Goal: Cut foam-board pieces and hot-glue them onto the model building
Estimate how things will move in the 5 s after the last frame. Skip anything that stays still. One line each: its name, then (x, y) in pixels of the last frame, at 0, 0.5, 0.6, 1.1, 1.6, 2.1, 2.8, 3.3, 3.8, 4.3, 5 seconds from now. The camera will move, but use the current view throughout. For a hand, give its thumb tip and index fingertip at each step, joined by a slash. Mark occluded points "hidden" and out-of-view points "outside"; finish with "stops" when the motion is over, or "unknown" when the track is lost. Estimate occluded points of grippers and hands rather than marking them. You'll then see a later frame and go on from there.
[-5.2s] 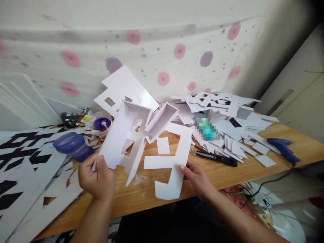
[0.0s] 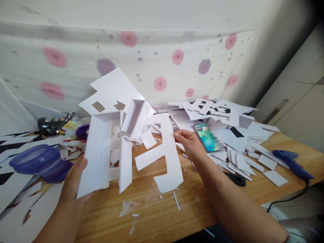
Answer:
white foam-board model building: (128, 147) (125, 145) (124, 143) (130, 140) (131, 144) (136, 144) (114, 136) (116, 129) (113, 132) (113, 137) (132, 146)
left hand: (93, 160)/(94, 153) (92, 160)/(91, 154) (92, 159)/(90, 154) (97, 165)/(92, 158) (94, 173)/(92, 161) (99, 175)/(93, 162) (85, 167)/(82, 163) (90, 177)/(78, 169) (87, 177)/(77, 167) (81, 167)/(83, 162) (69, 172)/(79, 154)
right hand: (174, 134)/(174, 139) (179, 132)/(179, 135) (179, 133)/(179, 132) (151, 146)/(152, 143) (149, 138)/(149, 143) (153, 138)/(153, 144) (134, 169)/(127, 162) (115, 187)/(102, 170) (112, 201)/(97, 201) (127, 169)/(130, 154) (163, 157)/(159, 154)

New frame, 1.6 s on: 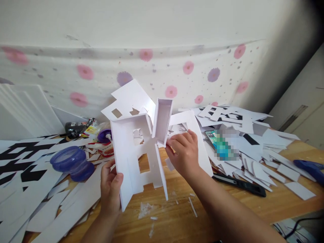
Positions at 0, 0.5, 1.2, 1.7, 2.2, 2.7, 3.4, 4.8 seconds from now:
white foam-board model building: (152, 147) (157, 147) (135, 140) (137, 134) (136, 136) (133, 141) (151, 151) (163, 185)
left hand: (122, 171)/(116, 161) (127, 173)/(118, 162) (115, 165)/(109, 162) (121, 175)/(109, 167) (118, 174)/(107, 166) (111, 165)/(109, 162) (103, 169)/(107, 154) (135, 164)/(133, 157)
right hand: (168, 142)/(167, 146) (172, 142)/(172, 148) (156, 170)/(151, 162) (138, 186)/(127, 170) (137, 198)/(125, 197) (148, 170)/(150, 156) (180, 161)/(176, 158) (192, 185)/(188, 183)

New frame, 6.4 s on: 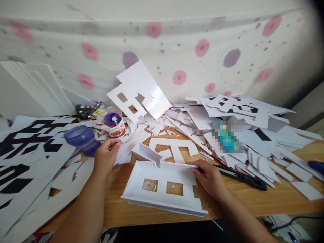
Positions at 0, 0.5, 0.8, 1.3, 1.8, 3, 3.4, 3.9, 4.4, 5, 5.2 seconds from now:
long white foam-board strip: (73, 181) (41, 204) (42, 207) (44, 205) (121, 206) (253, 167) (242, 148) (219, 148) (202, 139) (229, 152) (235, 155)
left hand: (122, 143)/(122, 142) (123, 164)/(121, 150) (122, 157)/(125, 146) (112, 156)/(116, 143) (123, 177)/(133, 163) (137, 166)/(134, 166) (179, 184)/(179, 188) (202, 193)/(198, 189) (202, 187)/(197, 198) (204, 193)/(198, 204) (203, 193)/(196, 204)
right hand: (192, 169)/(190, 171) (193, 170)/(192, 172) (197, 168)/(196, 171) (191, 172)/(190, 174) (211, 169)/(207, 156) outside/(313, 159) (214, 160)/(206, 138) (196, 147)/(193, 141) unknown

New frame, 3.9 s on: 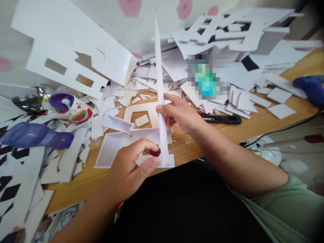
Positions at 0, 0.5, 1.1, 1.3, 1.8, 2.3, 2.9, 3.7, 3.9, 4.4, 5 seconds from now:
long white foam-board strip: (161, 101) (164, 96) (175, 103) (176, 106) (177, 109) (163, 114) (164, 128) (163, 123) (161, 125) (163, 127) (161, 131)
black utility knife: (220, 119) (220, 119) (220, 119) (220, 119) (220, 119) (220, 119) (220, 119) (220, 119) (207, 118) (232, 131) (214, 173)
left hand: (160, 155)/(160, 152) (167, 147)/(163, 158) (171, 151)/(166, 161) (170, 151)/(165, 162) (167, 156)/(164, 167) (144, 167)/(143, 176) (139, 181)/(140, 185) (136, 183)/(139, 185) (135, 183)/(139, 184) (140, 189)/(141, 188) (138, 186)/(136, 194)

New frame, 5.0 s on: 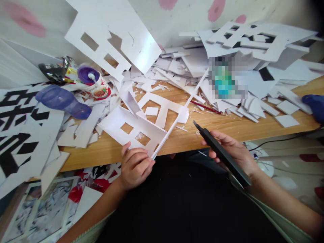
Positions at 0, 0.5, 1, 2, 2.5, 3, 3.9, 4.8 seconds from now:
long white foam-board strip: (181, 113) (181, 115) (182, 115) (182, 114) (182, 113) (180, 116) (164, 108) (193, 119)
black utility knife: (223, 155) (219, 157) (191, 179) (186, 185) (184, 195) (225, 139) (199, 126) (199, 126)
left hand: (152, 158)/(151, 162) (151, 159)/(150, 162) (150, 161)/(151, 162) (149, 161)/(149, 164) (148, 161)/(148, 165) (147, 158)/(148, 160) (81, 128)/(98, 133) (95, 132)/(105, 144)
right hand: (216, 146)/(210, 134) (195, 163)/(191, 152) (171, 174)/(166, 169) (165, 176)/(164, 173) (160, 184)/(160, 183) (210, 130)/(204, 124) (187, 119)/(190, 92) (187, 124)/(178, 100)

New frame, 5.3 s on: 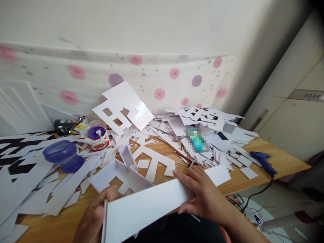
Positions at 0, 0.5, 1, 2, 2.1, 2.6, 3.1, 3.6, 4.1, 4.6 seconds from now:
white foam-board model building: (129, 174) (129, 174) (129, 174) (144, 174) (143, 171) (140, 153) stops
long white foam-board strip: (170, 196) (183, 183) (209, 113) (200, 119) stops
small white foam-board piece: (105, 221) (94, 220) (86, 218) (109, 200) (107, 200) (119, 168) (133, 161) (139, 178) (141, 184) (141, 184)
right hand: (178, 219)/(173, 173) (183, 198)/(185, 164) (185, 114)/(191, 103) (187, 143)/(186, 142) (187, 143)/(185, 142) (185, 145)/(184, 145) stops

